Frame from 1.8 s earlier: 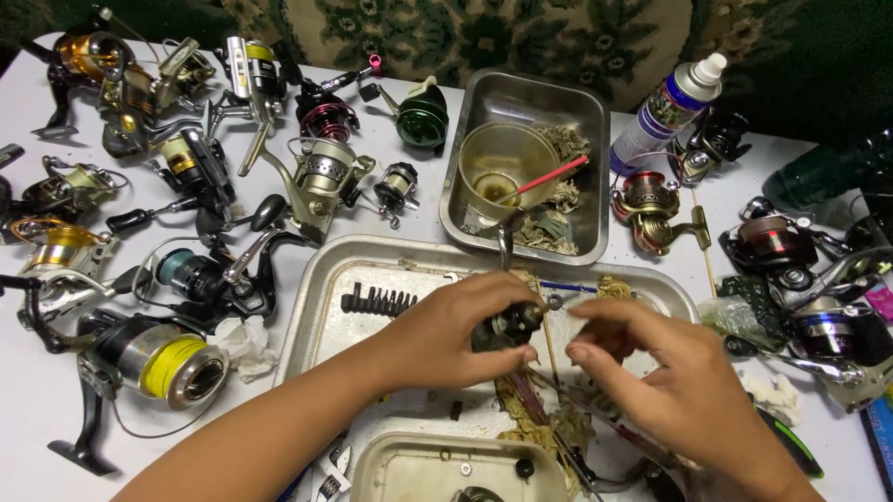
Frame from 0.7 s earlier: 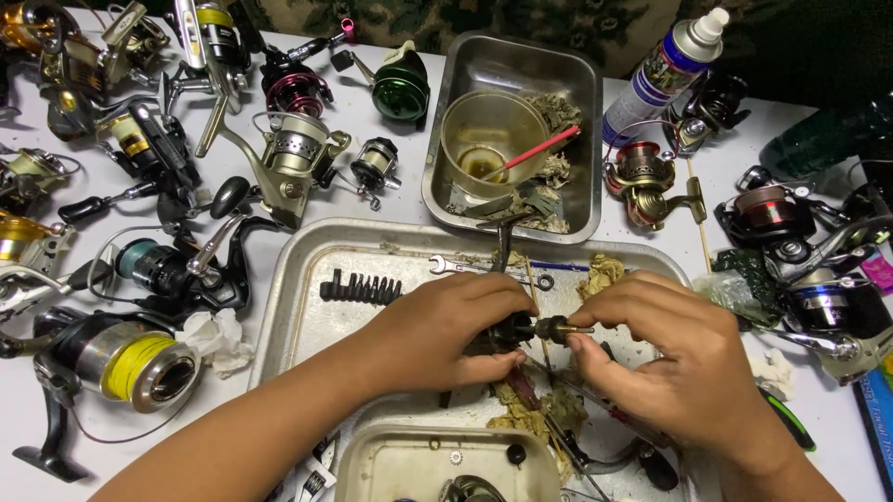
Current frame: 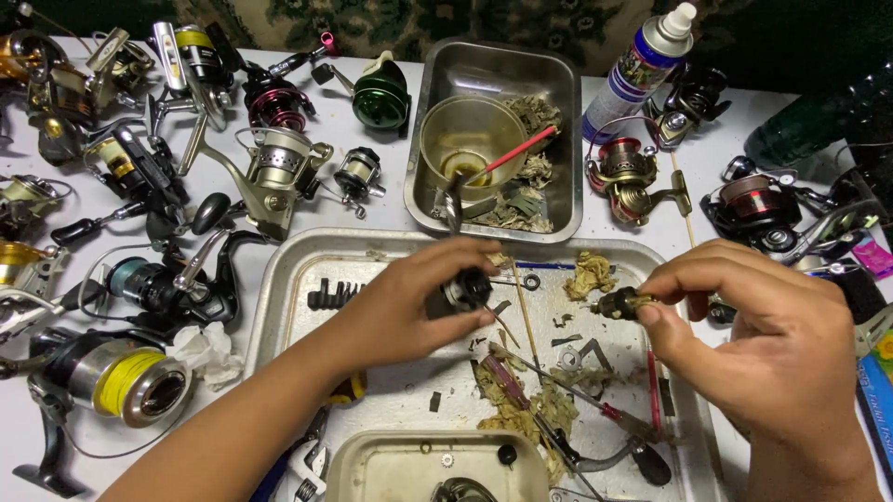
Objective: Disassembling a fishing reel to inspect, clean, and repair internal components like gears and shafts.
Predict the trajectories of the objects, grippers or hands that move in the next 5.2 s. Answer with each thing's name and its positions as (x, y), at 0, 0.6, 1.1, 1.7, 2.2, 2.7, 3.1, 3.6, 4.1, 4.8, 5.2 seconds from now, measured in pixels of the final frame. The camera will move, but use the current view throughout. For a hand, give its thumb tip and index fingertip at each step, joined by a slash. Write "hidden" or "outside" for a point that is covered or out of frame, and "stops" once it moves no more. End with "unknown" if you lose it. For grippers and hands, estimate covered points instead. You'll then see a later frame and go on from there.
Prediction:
dark spinning reel body with shaft: (460, 291) (426, 284) (427, 290) (439, 317) (443, 320) (410, 277) (407, 266) (409, 271) (412, 272) (413, 266) (414, 263)
small brass pinion gear with black bearing assembly: (621, 303) (615, 294) (614, 295) (619, 296) (616, 295) (552, 294) (530, 300) (532, 298) (534, 291) (548, 284) (550, 286)
left hand: (489, 324)/(502, 274) (450, 320)/(465, 263) (450, 324)/(458, 270) (451, 345)/(472, 301) (450, 345)/(474, 301) (434, 299)/(438, 246) (424, 278)/(424, 236) (425, 280)/(428, 241) (425, 294)/(424, 241) (420, 290)/(420, 244) (426, 289)/(416, 243)
right hand: (642, 296)/(650, 303) (638, 292)/(641, 290) (638, 294)/(642, 294) (643, 292)/(646, 291) (640, 291)/(642, 291) (566, 297)/(557, 282) (544, 296)/(538, 290) (549, 296)/(540, 288) (553, 294)/(543, 279) (566, 280)/(560, 270) (570, 280)/(566, 274)

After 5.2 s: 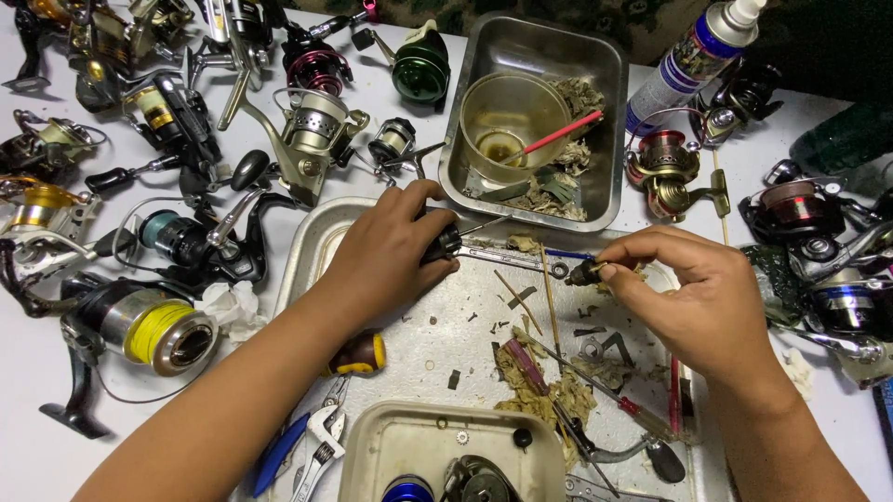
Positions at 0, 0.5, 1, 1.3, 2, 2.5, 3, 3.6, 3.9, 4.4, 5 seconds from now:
dark spinning reel body with shaft: (442, 240) (440, 240) (432, 222) (422, 207) (390, 185) (392, 184) (392, 181) (404, 192) (523, 287) (617, 316) (589, 271)
small brass pinion gear with black bearing assembly: (583, 273) (598, 267) (570, 271) (602, 301) (537, 277) (528, 278) (528, 273) (522, 277) hidden hidden hidden
metal crank handle with black knob: (621, 455) (621, 455) (621, 455) (621, 455) (621, 455) (621, 455) (621, 455) (621, 455) (621, 455) (621, 455) (653, 454)
left hand: (452, 267)/(446, 220) (451, 263)/(451, 216) (461, 242)/(449, 192) (451, 235)/(438, 176) (420, 207)/(410, 159) (420, 206)/(397, 153) (422, 208)/(395, 150) (439, 215)/(429, 162) (556, 335)/(568, 260) (643, 376)/(666, 279) (616, 321)/(631, 233)
right hand: (605, 268)/(601, 262) (618, 266)/(613, 251) (597, 270)/(588, 260) (625, 300)/(618, 285) (549, 279)/(547, 269) (537, 275)/(537, 260) (540, 276)/(535, 256) (610, 276)/(596, 240) (615, 358)/(622, 262) (634, 438)/(625, 425) (649, 467)/(644, 461)

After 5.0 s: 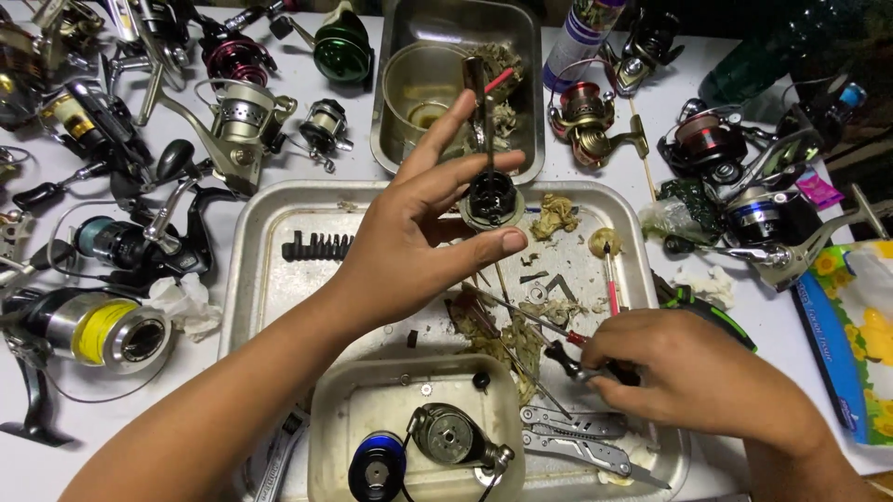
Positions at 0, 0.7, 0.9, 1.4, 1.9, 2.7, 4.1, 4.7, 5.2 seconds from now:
dark spinning reel body with shaft: (491, 199) (446, 186) (436, 200) (429, 213) (433, 221) (430, 201) (442, 226) (444, 222) (434, 202)
metal crank handle with black knob: (593, 371) (610, 209) (596, 209) (560, 231) (544, 245) (513, 230) (541, 245) (524, 265) (521, 240)
left hand: (518, 239)/(522, 160) (470, 209)/(475, 141) (453, 232)/(472, 160) (446, 253)/(466, 168) (450, 257)/(475, 176) (457, 234)/(463, 181) (457, 266)/(474, 212) (463, 259)/(476, 205) (455, 236)/(467, 182)
right hand: (590, 383)/(588, 380) (613, 230)/(609, 215) (601, 237)/(594, 224) (569, 250)/(552, 243) (552, 259)/(535, 255) (505, 283)/(519, 198) (583, 295)/(595, 294) (553, 329)/(580, 329) (530, 281)/(537, 277)

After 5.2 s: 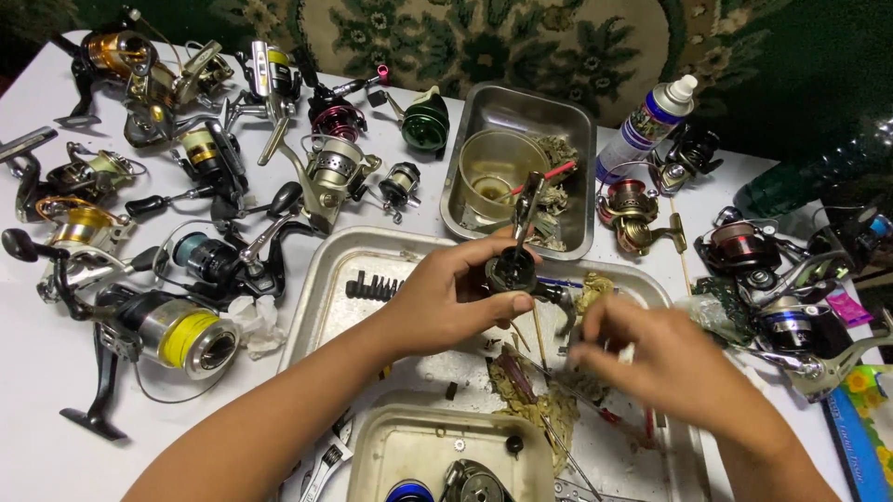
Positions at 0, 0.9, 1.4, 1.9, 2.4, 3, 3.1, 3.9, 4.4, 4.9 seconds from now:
dark spinning reel body with shaft: (511, 272) (517, 298) (525, 316) (531, 330) (529, 321) (533, 338) (536, 349) (545, 365) stops
metal crank handle with black knob: (572, 315) (606, 327) (570, 352) (614, 322) (600, 362) (604, 387) (626, 381) (589, 386) (607, 417) (626, 367)
left hand: (530, 306)/(539, 259) (531, 335)/(548, 288) (530, 358)/(556, 305) (536, 372)/(562, 320) (534, 359)/(557, 311) (538, 378)/(562, 330) (540, 387)/(564, 345) (550, 404)/(573, 360) (552, 400)/(570, 354) (548, 398)/(567, 354)
right hand: (577, 355)/(583, 352) (641, 377)/(660, 356) (567, 399)/(571, 392) (648, 314)/(650, 284) (631, 430)/(617, 392) (634, 459)/(611, 426) (666, 424)/(646, 393) (605, 395)/(585, 372) (599, 467)/(597, 469) (669, 375)/(662, 337)

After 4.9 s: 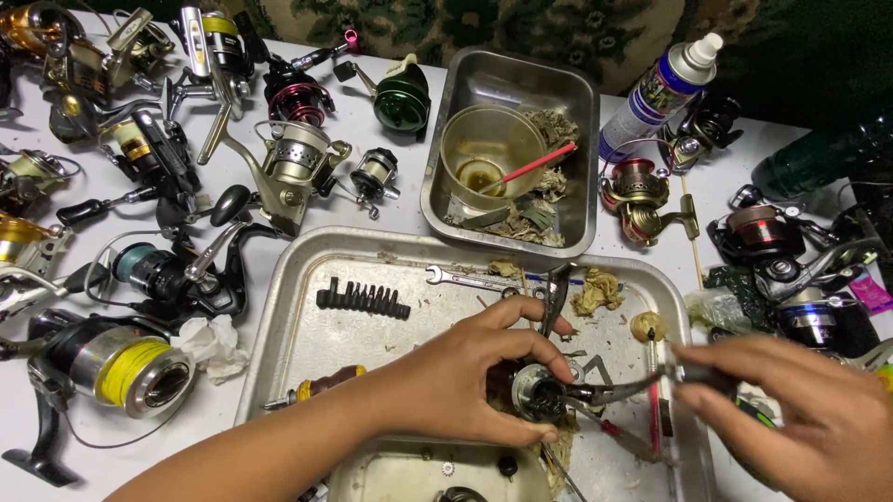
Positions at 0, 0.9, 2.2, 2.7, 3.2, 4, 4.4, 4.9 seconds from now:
dark spinning reel body with shaft: (536, 392) (527, 376) (518, 357) (517, 355) (507, 323) (488, 287) (482, 276) (495, 297)
metal crank handle with black knob: (631, 388) (580, 378) (582, 383) (573, 380) (604, 433) (587, 452) (598, 471) (598, 471)
left hand: (542, 440)/(564, 383) (540, 424)/(554, 384) (538, 400)/(539, 360) (540, 402)/(540, 362) (531, 371)/(541, 252) (514, 324)/(466, 175) (509, 311)/(436, 155) (519, 341)/(460, 164)
right hand: (681, 401)/(673, 354) (604, 386)/(590, 359) (606, 428)/(595, 408) (568, 384)/(565, 349) (610, 432)/(599, 404) (576, 423)/(566, 400) (593, 403)/(585, 392) (599, 350)/(599, 307)

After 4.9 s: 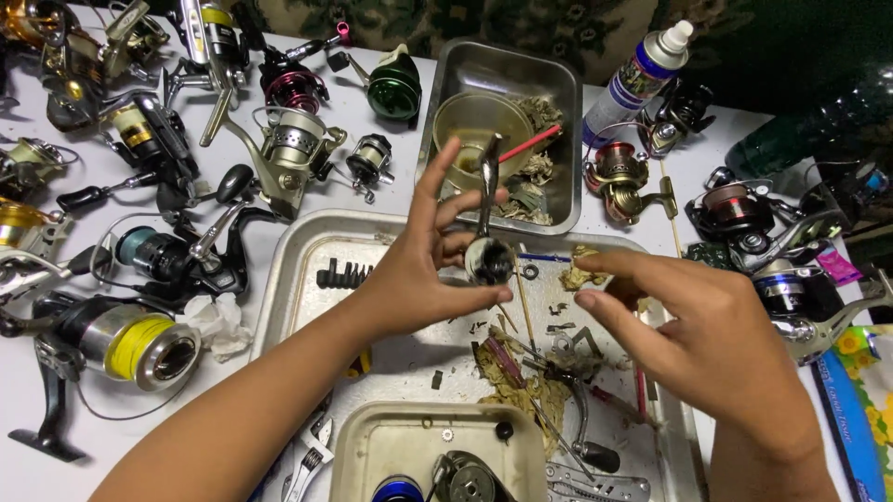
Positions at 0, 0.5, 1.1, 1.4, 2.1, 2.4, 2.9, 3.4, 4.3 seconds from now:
dark spinning reel body with shaft: (488, 261) (509, 311) (523, 330) (526, 331) (510, 303) (470, 238) (479, 249) (505, 282) (534, 283)
left hand: (512, 301)/(453, 138) (525, 352)/(514, 198) (530, 372)/(533, 225) (532, 373)/(538, 228) (527, 350)/(491, 175) (497, 268)/(404, 124) (506, 279)/(417, 137) (536, 317)/(436, 169) (496, 267)/(489, 194)
right hand: (585, 305)/(583, 268) (558, 344)/(555, 313) (559, 354)/(559, 342) (560, 351)/(563, 351) (573, 353)/(592, 278) (571, 306)/(601, 328) (568, 296)/(555, 242) (520, 312)/(528, 266) (551, 305)/(526, 263)

